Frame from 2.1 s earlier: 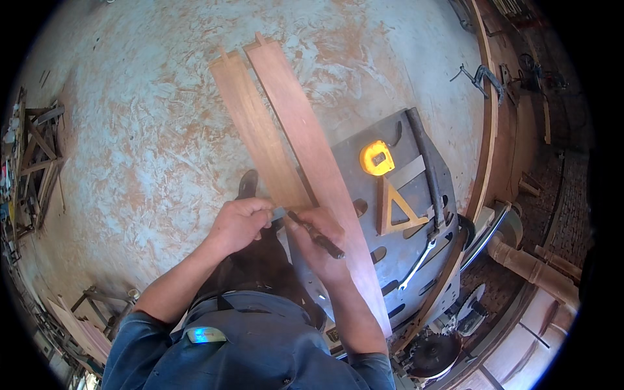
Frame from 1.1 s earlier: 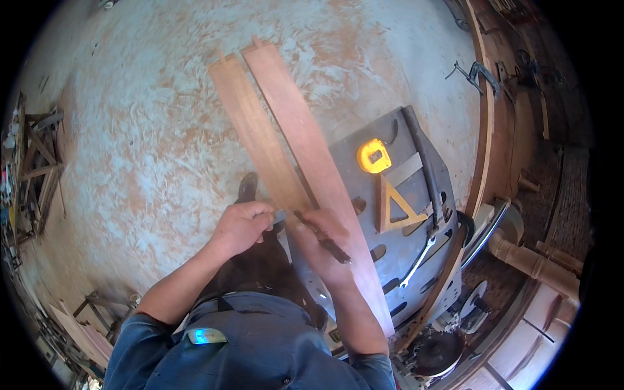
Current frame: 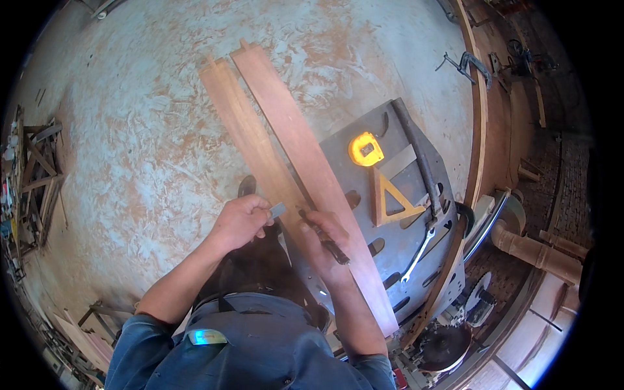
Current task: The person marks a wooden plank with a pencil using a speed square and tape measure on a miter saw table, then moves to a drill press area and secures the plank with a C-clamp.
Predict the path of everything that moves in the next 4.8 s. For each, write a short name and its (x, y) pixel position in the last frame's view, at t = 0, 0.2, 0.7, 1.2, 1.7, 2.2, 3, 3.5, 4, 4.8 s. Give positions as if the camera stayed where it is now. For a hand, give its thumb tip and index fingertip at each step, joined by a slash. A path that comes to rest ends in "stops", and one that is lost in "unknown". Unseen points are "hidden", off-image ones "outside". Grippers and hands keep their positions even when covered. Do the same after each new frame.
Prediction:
light brown wooden plank: (272, 174) (272, 174) (272, 174) (272, 174) (272, 174) (272, 174) (286, 202) (293, 199) (316, 246) (313, 243)
black marking pen: (325, 238) (328, 239) (335, 247) (347, 273) (357, 287) (362, 295) (352, 306) (348, 300) (368, 322) (376, 318)
short steel ruler: (276, 211) (280, 223) (278, 221) (280, 222) (282, 225) (280, 230) (288, 234) (287, 225) (308, 282) (310, 282)
left hand: (269, 213)/(269, 214) (272, 224)/(273, 225) (268, 222)/(272, 221) (272, 226)/(276, 227) (273, 231)/(278, 230) (273, 234)/(275, 235) (283, 238)/(282, 239) (281, 230)/(283, 226) (302, 283)/(302, 283) (304, 285)/(305, 281)
right hand: (304, 227)/(308, 218) (306, 228)/(310, 218) (314, 235)/(318, 226) (328, 258)/(332, 251) (341, 274)/(344, 267) (350, 284)/(354, 276) (339, 306)/(358, 294) (333, 299)/(353, 288) (358, 312)/(376, 307) (369, 311)/(368, 305)

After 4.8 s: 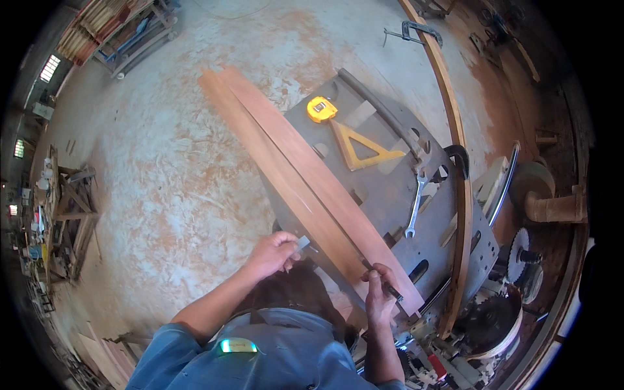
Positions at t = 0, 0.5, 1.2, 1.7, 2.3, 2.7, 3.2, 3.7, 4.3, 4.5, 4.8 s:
black marking pen: (383, 281) (366, 259) (372, 261) (368, 260) (359, 256) (357, 254) (353, 253) (351, 251) (355, 260) (356, 262) (358, 265)
short steel ruler: (301, 244) (273, 207) (315, 256) (315, 254) (317, 252) (317, 252) (316, 252) (316, 251) (319, 256) stops
left hand: (295, 245)/(298, 245) (263, 203)/(267, 204) (308, 249)/(311, 251) (310, 250)/(313, 251) (312, 249)/(312, 251) (312, 249)/(312, 251) (312, 248)/(312, 251) (311, 247)/(311, 250) (314, 254)/(314, 256) stops
right hand: (372, 273)/(372, 266) (352, 249)/(353, 247) (357, 253)/(358, 247) (350, 252)/(351, 248) (340, 252)/(344, 246) (339, 251)/(342, 245) (336, 250)/(341, 245) (336, 249)/(339, 243) (340, 257)/(343, 252) stops

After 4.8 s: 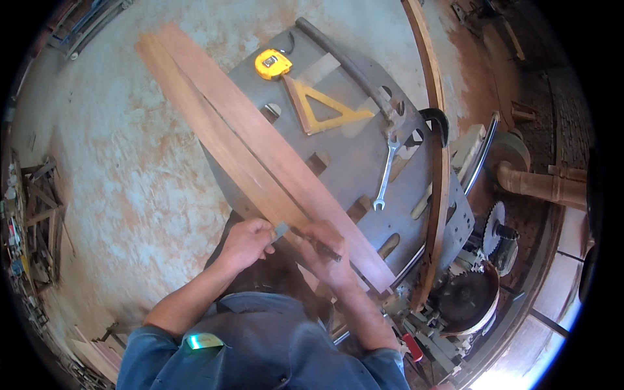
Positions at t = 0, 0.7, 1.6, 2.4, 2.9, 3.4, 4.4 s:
light brown wooden plank: (246, 174) (246, 174) (246, 174) (234, 161) (239, 172) (229, 155) (109, 147)
black marking pen: (319, 245) (327, 270) (351, 182) (342, 184) (342, 184) (342, 184) hidden
short steel ruler: (280, 231) (276, 238) hidden (351, 166) stops
left hand: (272, 232)/(273, 235) (271, 239)/(273, 241) (240, 218)/(244, 214) (185, 132)/(189, 130) (179, 105)/(189, 111) (180, 114)/(188, 117) (51, 124)/(63, 110)
right hand: (301, 241)/(305, 234) (304, 266)/(306, 259) (345, 190)/(354, 187) (327, 255)/(339, 242) (306, 270)/(328, 250) (312, 263)/(334, 243) (161, 230)/(176, 213)

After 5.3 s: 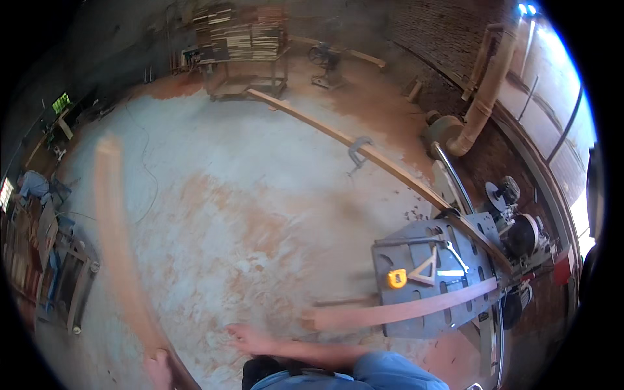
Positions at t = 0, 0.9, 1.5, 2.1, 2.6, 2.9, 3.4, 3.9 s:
light brown wooden plank: (132, 297) (173, 279) (162, 229) (158, 194) (180, 160) (183, 137) (202, 111) (232, 101)
left hand: (156, 348)/(159, 351) (162, 274)/(158, 285) (154, 226)/(152, 240) (153, 182)/(151, 195) (174, 149)/(170, 158) (184, 122)/(179, 129) (211, 99)/(207, 105) (229, 92)/(224, 97)
right hand: (227, 344)/(223, 330) (228, 233)/(237, 235) (207, 171)/(214, 173) (208, 131)/(213, 134) (218, 102)/(220, 104) (221, 98)/(224, 101) (245, 93)/(246, 97) (269, 80)/(271, 84)

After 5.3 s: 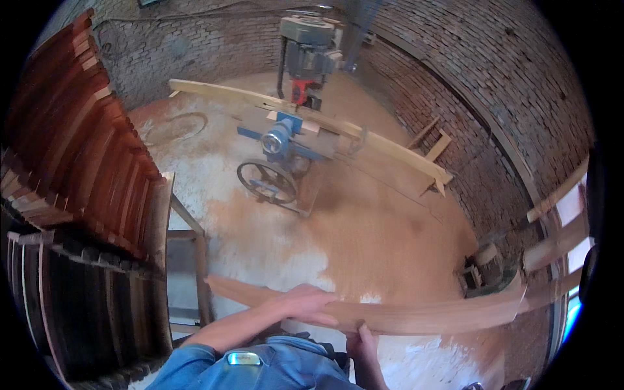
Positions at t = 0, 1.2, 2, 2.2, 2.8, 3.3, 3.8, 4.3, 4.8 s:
light brown wooden plank: (366, 317) (257, 115) (210, 108) (211, 109) (204, 110) (192, 112) (194, 110) (222, 110) (226, 111)
short wooden block: (294, 123) (294, 123) (294, 123) (294, 123) (293, 124) (281, 123) (225, 87) (228, 88) (230, 86)
left hand: (333, 325)/(329, 306) (205, 104)/(213, 108) (164, 86)/(168, 92) (163, 84)/(167, 88) (164, 86)/(167, 90) (151, 89)/(155, 93) (159, 89)/(163, 93) (190, 98)/(195, 102) (197, 100)/(201, 105)
right hand: (360, 324)/(363, 308) (291, 128)/(294, 130) (238, 123)/(249, 121) (240, 120)/(254, 116) (265, 127)/(273, 121) (251, 126)/(255, 125) (204, 96)/(216, 94) (215, 97)/(236, 98) (216, 96)/(238, 96)

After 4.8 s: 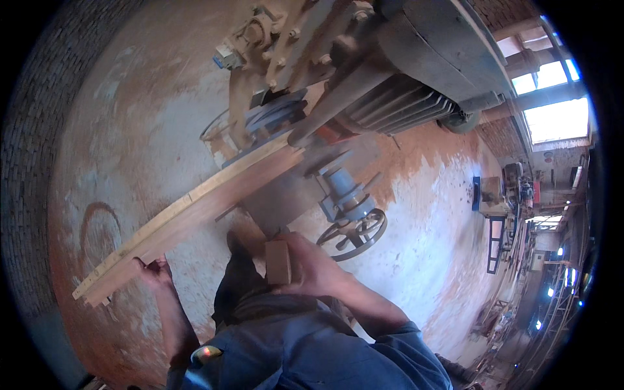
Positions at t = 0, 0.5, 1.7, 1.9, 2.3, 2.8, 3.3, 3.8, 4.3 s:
light brown wooden plank: (190, 220) (183, 224) (199, 212) (199, 212) (199, 212) (199, 212) (199, 212) (199, 212) hidden
short wooden block: (278, 261) (295, 262) (265, 224) (273, 218) (278, 218) stops
left hand: (132, 258)/(137, 248) (143, 249)/(153, 241) (240, 237)/(245, 229) (246, 230)/(254, 229) (251, 230)/(260, 243) (293, 231)/(300, 238) (378, 165)/(376, 168) (354, 115)/(350, 119) (353, 112)/(353, 112)
right hand: (276, 292)/(277, 236) (294, 293)/(293, 239) (324, 254)/(326, 229) (371, 237)/(373, 219) (401, 224)/(398, 216) (406, 186)/(396, 189) (389, 145)/(380, 147) (392, 146)/(392, 146) (391, 144)/(395, 148)

